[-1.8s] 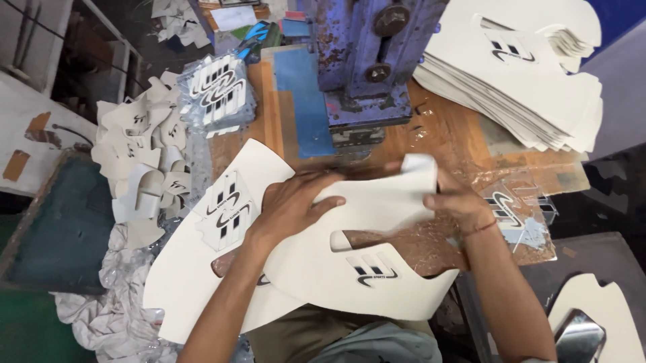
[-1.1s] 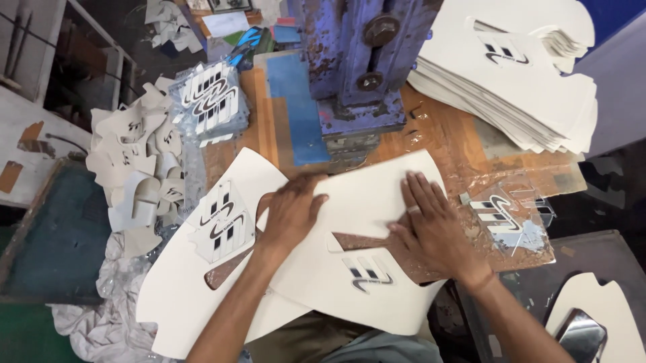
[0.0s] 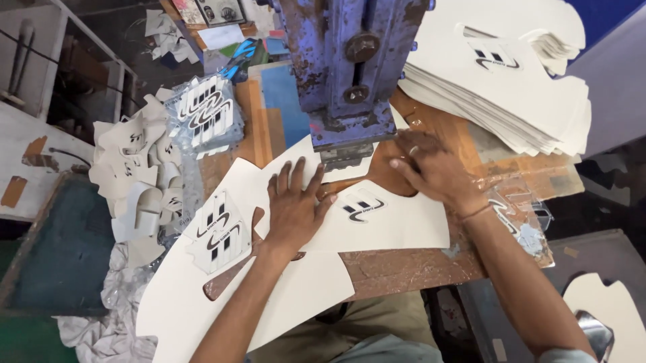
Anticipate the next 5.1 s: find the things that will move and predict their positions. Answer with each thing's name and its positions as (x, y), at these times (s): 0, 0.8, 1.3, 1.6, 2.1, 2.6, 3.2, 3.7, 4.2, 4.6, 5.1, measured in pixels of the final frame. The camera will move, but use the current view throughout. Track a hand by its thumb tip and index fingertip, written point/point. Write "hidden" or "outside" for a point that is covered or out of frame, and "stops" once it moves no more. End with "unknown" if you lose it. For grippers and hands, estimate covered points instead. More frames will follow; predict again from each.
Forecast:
white shoe upper with logo: (190, 278) (190, 278) (190, 278) (190, 278) (190, 278) (190, 278) (190, 278) (190, 278) (204, 312) (235, 297) (238, 283)
white shoe upper with logo: (308, 197) (277, 200) stops
clear logo transfer sheet: (505, 217) (375, 215) (309, 215) (320, 206) (345, 161) (344, 166) (345, 164) (343, 161) hidden hidden hidden
clear logo transfer sheet: (217, 234) (217, 234) (217, 234) (217, 234) (217, 234) (217, 234) (217, 234) (217, 234) (217, 234) (257, 228) (253, 311)
left hand: (332, 196)/(318, 167) (332, 208)/(319, 176) (327, 206)/(314, 172) (326, 205)/(317, 172) (326, 201)/(311, 170) (324, 202)/(313, 170) (325, 203)/(314, 168) (323, 205)/(313, 171) (191, 245)/(172, 234) (242, 220)/(225, 210) (254, 342)/(251, 342)
right hand: (392, 165)/(398, 137) (550, 265)/(553, 256) (343, 223)/(335, 204) (346, 187)/(341, 177) (368, 155)/(373, 147) (371, 157)/(369, 146) (368, 155)/(369, 144) (371, 156)/(370, 146) (387, 233)/(386, 220) (277, 203)/(263, 189) (284, 205)/(265, 180)

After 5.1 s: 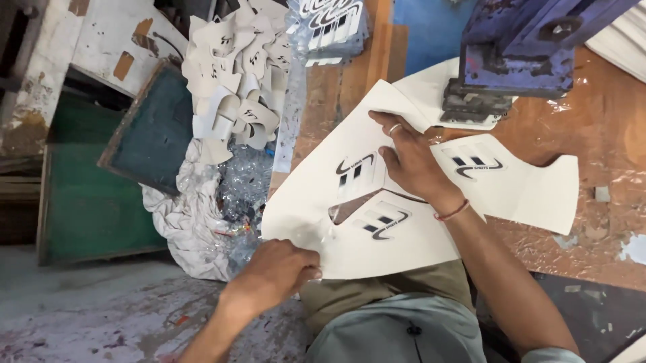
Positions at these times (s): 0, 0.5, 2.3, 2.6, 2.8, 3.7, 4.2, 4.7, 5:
white shoe upper with logo: (419, 126) (419, 126) (271, 217) (268, 208) (266, 202) (258, 202) stops
white shoe upper with logo: hidden hidden hidden (630, 84) (426, 196) (402, 146) (395, 132) stops
clear logo transfer sheet: (321, 242) (461, 222) (625, 214) (625, 214) (625, 214) (625, 214) outside (399, 148) (416, 151)
left hand: (321, 270)/(316, 268) (397, 221)/(385, 186) (279, 154)/(261, 144) (362, 162)/(348, 116) (367, 135)/(376, 107) (432, 128)/(421, 65) (429, 164)/(434, 123) (423, 167)/(423, 123) (424, 167)/(423, 124)
right hand: (382, 149)/(372, 117) (498, 243)/(494, 219) unknown

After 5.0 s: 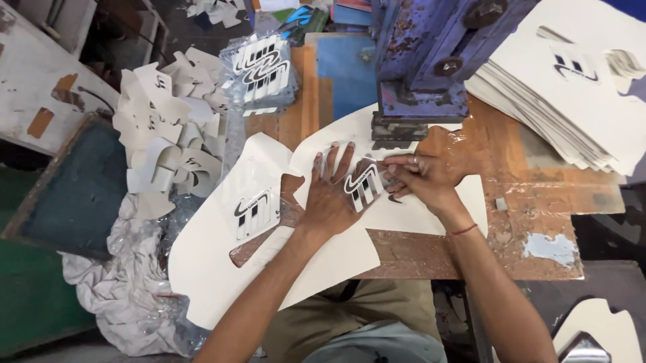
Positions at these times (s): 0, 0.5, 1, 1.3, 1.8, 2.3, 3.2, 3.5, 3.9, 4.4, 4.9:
white shoe upper with logo: (215, 252) (215, 252) (215, 252) (215, 252) (215, 252) (215, 252) (265, 269) (257, 259) (262, 251) (167, 273) hidden
clear logo transfer sheet: (254, 210) (254, 210) (254, 210) (254, 210) (254, 210) (254, 210) (296, 217) (295, 202) (468, 252) hidden hidden
clear logo transfer sheet: (363, 184) (396, 151) (390, 151) (387, 151) (386, 152) (389, 152) hidden hidden hidden hidden hidden
left hand: (372, 197)/(365, 160) (379, 195)/(367, 161) (377, 194)/(357, 147) (376, 189)/(361, 149) (375, 191)/(360, 150) (377, 191)/(362, 151) (289, 202)/(276, 174) (295, 185)/(287, 166) (299, 181)/(301, 165) (131, 249)/(126, 239) (278, 98)/(251, 62)
right hand: (392, 169)/(386, 162) (425, 147)/(419, 142) (421, 147)/(421, 140) (418, 149)/(418, 139) (417, 150)/(417, 138) (416, 150)/(416, 139) (317, 201)/(316, 166) (300, 182)/(302, 177) (474, 280)/(466, 269) (368, 315)/(355, 300) (462, 242)/(447, 235)

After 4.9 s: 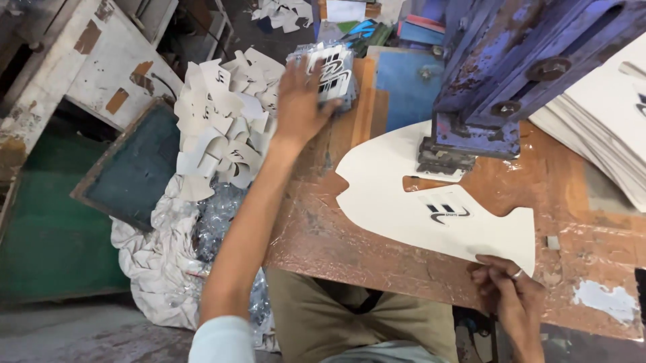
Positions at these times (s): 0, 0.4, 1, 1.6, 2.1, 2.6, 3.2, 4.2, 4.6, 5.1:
white shoe upper with logo: (386, 182) (386, 182) (371, 182) (257, 250) (247, 230) stops
white shoe upper with logo: (611, 63) (611, 63) (611, 63) outside (401, 232) (392, 198) (393, 181) (386, 179) stops
clear double logo transfer sheet: (328, 73) (364, 138) (599, 273) (599, 273) (599, 273) (599, 273) (583, 262) (436, 167) stops
left hand: (334, 100)/(315, 63) (351, 177)/(364, 160) (406, 144)/(395, 129) (286, 197)/(264, 173) (394, 183)/(396, 161) (414, 196)/(397, 142) (414, 188)/(405, 153) (412, 202)/(402, 159) stops
right hand: (498, 274)/(483, 264) (490, 261)/(474, 252) (615, 244)/(642, 234) outside (444, 314)/(436, 293) (468, 206)/(497, 173) (536, 231)/(551, 224) (459, 169)/(466, 162) (458, 174)/(463, 161) (459, 175)/(463, 163)

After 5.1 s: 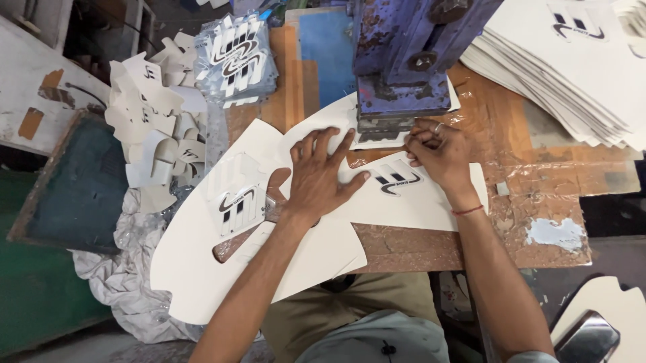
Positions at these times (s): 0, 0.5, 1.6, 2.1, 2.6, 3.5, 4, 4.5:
white shoe upper with logo: (199, 247) (218, 240) (249, 248) (253, 250) (141, 122) hidden hidden hidden
white shoe upper with logo: (331, 163) (331, 163) (331, 163) (331, 163) (331, 163) (333, 161) (289, 207) (239, 247)
white shoe upper with logo: (525, 8) (525, 8) (525, 8) (525, 8) (525, 8) (525, 8) (525, 3) (540, 28)
clear logo transfer sheet: (238, 202) hidden (272, 199) hidden hidden hidden hidden hidden
clear double logo transfer sheet: (382, 139) hidden hidden hidden hidden hidden (244, 202) (244, 202)
clear double logo transfer sheet: (238, 58) (238, 58) (238, 58) (238, 58) (238, 58) (484, 221) (552, 222) (552, 222)
left hand: (367, 176)/(350, 134) (296, 161)/(275, 127) (254, 179)/(264, 164) (269, 213)/(233, 175) (156, 190)/(153, 175) (341, 158)/(330, 123) (301, 147)/(283, 131) (255, 190)/(220, 168)
right hand: (410, 139)/(413, 126) (425, 171)/(433, 151) (312, 225)/(319, 219) (413, 311)/(408, 304) (432, 241)/(431, 230) (494, 216)/(495, 210) (539, 77)/(571, 49) (541, 57)/(547, 49)

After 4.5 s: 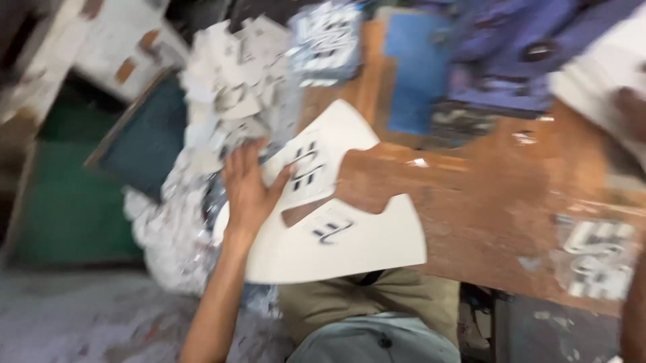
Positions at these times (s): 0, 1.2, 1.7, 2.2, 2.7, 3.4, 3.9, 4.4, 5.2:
white shoe upper with logo: (268, 224) (239, 219) (239, 219) (239, 219) (239, 219) (239, 219) (239, 219) (239, 219) (255, 254)
white shoe upper with logo: (611, 66) (373, 195) (373, 172) (367, 164) stops
clear double logo transfer sheet: (306, 166) (306, 166) (306, 166) (306, 166) (306, 166) (306, 166) (306, 166) (306, 166) (274, 205)
clear double logo transfer sheet: (596, 259) (596, 259) (596, 259) (618, 294) (416, 170) (419, 148) (418, 149) (419, 147) hidden
left hand: (292, 173)/(265, 147) (395, 194)/(376, 135) (396, 163)/(370, 112) (394, 193)/(391, 154) (393, 193)/(396, 152) (404, 190)/(392, 140) (403, 191)/(392, 141) (382, 182)/(378, 138) (292, 175)/(286, 168)
right hand: (605, 96)/(613, 89) (455, 196)/(484, 159) (467, 163)/(492, 133) (637, 304)/(636, 306) (444, 180)/(444, 162) (447, 151)/(456, 139) (448, 151)/(454, 140) (455, 163)/(458, 152) (311, 177)/(302, 150)

